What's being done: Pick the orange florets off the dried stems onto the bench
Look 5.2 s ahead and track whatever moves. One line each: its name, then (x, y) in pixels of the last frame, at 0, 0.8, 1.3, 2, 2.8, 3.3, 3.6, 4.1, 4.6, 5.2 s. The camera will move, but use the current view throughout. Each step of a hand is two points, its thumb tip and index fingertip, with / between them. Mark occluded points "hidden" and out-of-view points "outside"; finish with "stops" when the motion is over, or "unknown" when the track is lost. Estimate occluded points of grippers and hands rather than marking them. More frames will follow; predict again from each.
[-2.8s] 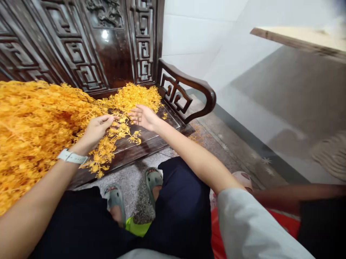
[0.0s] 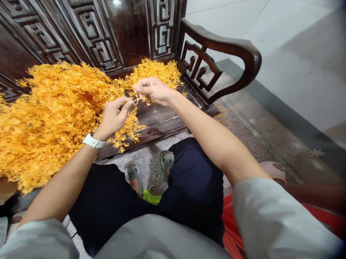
branching stem with orange florets: (130, 121) (130, 120) (132, 116) (133, 121) (134, 114) (132, 112) (132, 112) (132, 115) (138, 123) (133, 116)
left hand: (135, 102)/(134, 108) (122, 86)/(126, 97) (120, 82)/(123, 89) (128, 85)/(128, 96) (120, 84)/(121, 90) (129, 88)/(123, 85) (128, 86)/(122, 84) (133, 90)/(131, 99) (139, 104)/(136, 113) (136, 101)/(134, 104)
right hand: (131, 87)/(140, 92) (142, 91)/(145, 92) (121, 93)/(132, 97) (148, 78)/(151, 79) (150, 71)/(151, 80) (130, 94)/(138, 89) (127, 91)/(137, 92) (133, 77)/(139, 86) (154, 100)/(158, 97) (138, 86)/(145, 91)

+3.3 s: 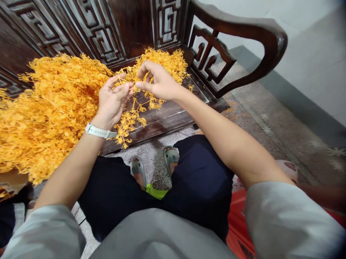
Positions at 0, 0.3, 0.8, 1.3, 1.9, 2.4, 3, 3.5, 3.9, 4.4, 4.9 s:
branching stem with orange florets: (133, 106) (133, 107) (133, 110) (139, 119) (134, 111) (138, 110) (133, 108) (133, 110) (132, 109) (134, 106) (131, 113)
left hand: (129, 81)/(123, 77) (128, 78)/(122, 76) (134, 82)/(132, 93) (140, 98)/(137, 108) (137, 94)/(135, 98) (143, 98)/(142, 101) (127, 90)/(125, 92) (130, 90)/(130, 88) (134, 83)/(130, 90) (143, 90)/(140, 101) (141, 94)/(138, 105)
right hand: (131, 88)/(140, 81) (127, 84)/(139, 84) (134, 68)/(141, 78) (157, 94)/(162, 90) (139, 78)/(148, 83) (154, 63)/(157, 73) (159, 65)/(160, 75) (144, 74)/(148, 72) (135, 80)/(133, 83) (142, 68)/(141, 71) (141, 74)/(140, 75)

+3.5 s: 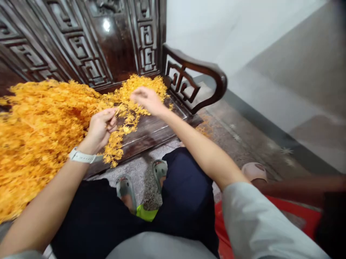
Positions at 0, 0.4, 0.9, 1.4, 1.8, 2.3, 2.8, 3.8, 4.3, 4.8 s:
branching stem with orange florets: (120, 129) (120, 129) (122, 126) (119, 133) (120, 132) (123, 144) (119, 139) (102, 146) (103, 142) (101, 149)
left hand: (117, 113)/(118, 112) (121, 108)/(117, 114) (129, 114)/(127, 122) (127, 118)/(125, 126) (131, 115)/(125, 121) (127, 113)/(123, 116) (122, 105)/(119, 108) (108, 124)/(104, 132) (108, 121)/(106, 126) (113, 130)/(93, 139)
right hand: (130, 99)/(133, 97) (122, 105)/(120, 107) (128, 95)/(127, 97) (127, 99)/(126, 101) (134, 99)/(132, 98) (160, 108)/(163, 107) (149, 89)/(149, 92) (145, 128)/(148, 125) (129, 111)/(130, 111) (146, 110)/(148, 112)

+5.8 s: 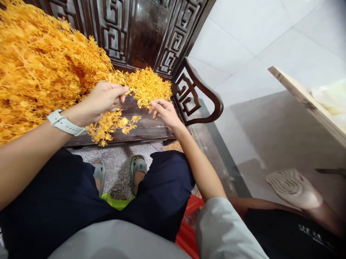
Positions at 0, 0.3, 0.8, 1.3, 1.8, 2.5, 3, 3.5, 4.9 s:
branching stem with orange florets: (112, 119) (121, 119) (138, 117) (130, 116) (109, 119) (116, 107) (121, 113) (130, 118) (126, 109)
left hand: (130, 88)/(121, 100) (138, 93)/(129, 106) (144, 121)/(129, 128) (138, 117)/(125, 124) (125, 86)/(111, 100) (125, 76)/(125, 89) (139, 93)/(130, 103) (144, 110)/(138, 112) (136, 99)/(132, 95)
right hand: (149, 103)/(150, 106) (149, 91)/(145, 98) (151, 91)/(156, 108) (149, 96)/(152, 108) (134, 135)/(140, 134) (127, 92)/(128, 96) (135, 86)/(141, 104) (143, 87)/(152, 104) (160, 88)/(149, 96)

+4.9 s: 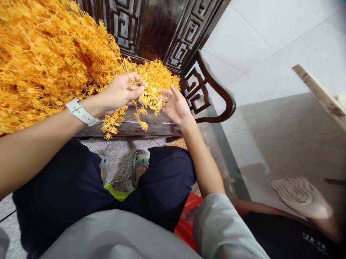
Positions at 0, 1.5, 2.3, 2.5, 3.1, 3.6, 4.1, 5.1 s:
branching stem with orange florets: (134, 102) (120, 102) (129, 94) (138, 95) (141, 110) (125, 117) (123, 106) (137, 110)
small tuft of orange florets: hidden hidden hidden hidden hidden hidden (177, 100) (161, 105)
left hand: (146, 93)/(142, 88) (134, 87)/(123, 80) (151, 85)/(138, 82) (159, 96)/(149, 93) (156, 110)/(143, 117) (145, 117)/(130, 127) (142, 107)/(135, 113) (146, 115)/(140, 118)
right hand: (172, 81)/(159, 90) (212, 115)/(204, 120) (158, 83)/(146, 83) (168, 74)/(152, 80) (168, 79)/(156, 101) unknown

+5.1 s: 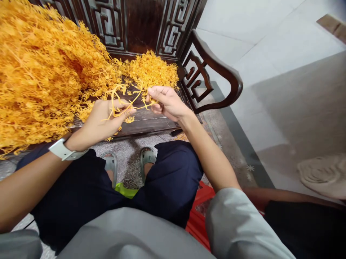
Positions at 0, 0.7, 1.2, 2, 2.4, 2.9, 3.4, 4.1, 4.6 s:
branching stem with orange florets: (125, 108) (128, 113) (111, 102) (119, 94) (122, 90) (120, 92) (108, 101) (120, 89) (105, 89)
small tuft of orange florets: (150, 99) (192, 64) (247, 3) (175, 103) hidden hidden hidden hidden hidden
small tuft of orange florets: hidden hidden hidden hidden hidden hidden (126, 118) (152, 113) hidden
left hand: (136, 112)/(132, 115) (144, 101)/(132, 107) (115, 89)/(107, 88) unknown
right hand: (148, 84)/(149, 101) (193, 49)/(189, 65) (210, 26)/(193, 42) (171, 96)/(161, 101) (148, 85)/(148, 88) (144, 88)/(143, 92) (183, 94)/(173, 86) (152, 95)/(148, 100) unknown

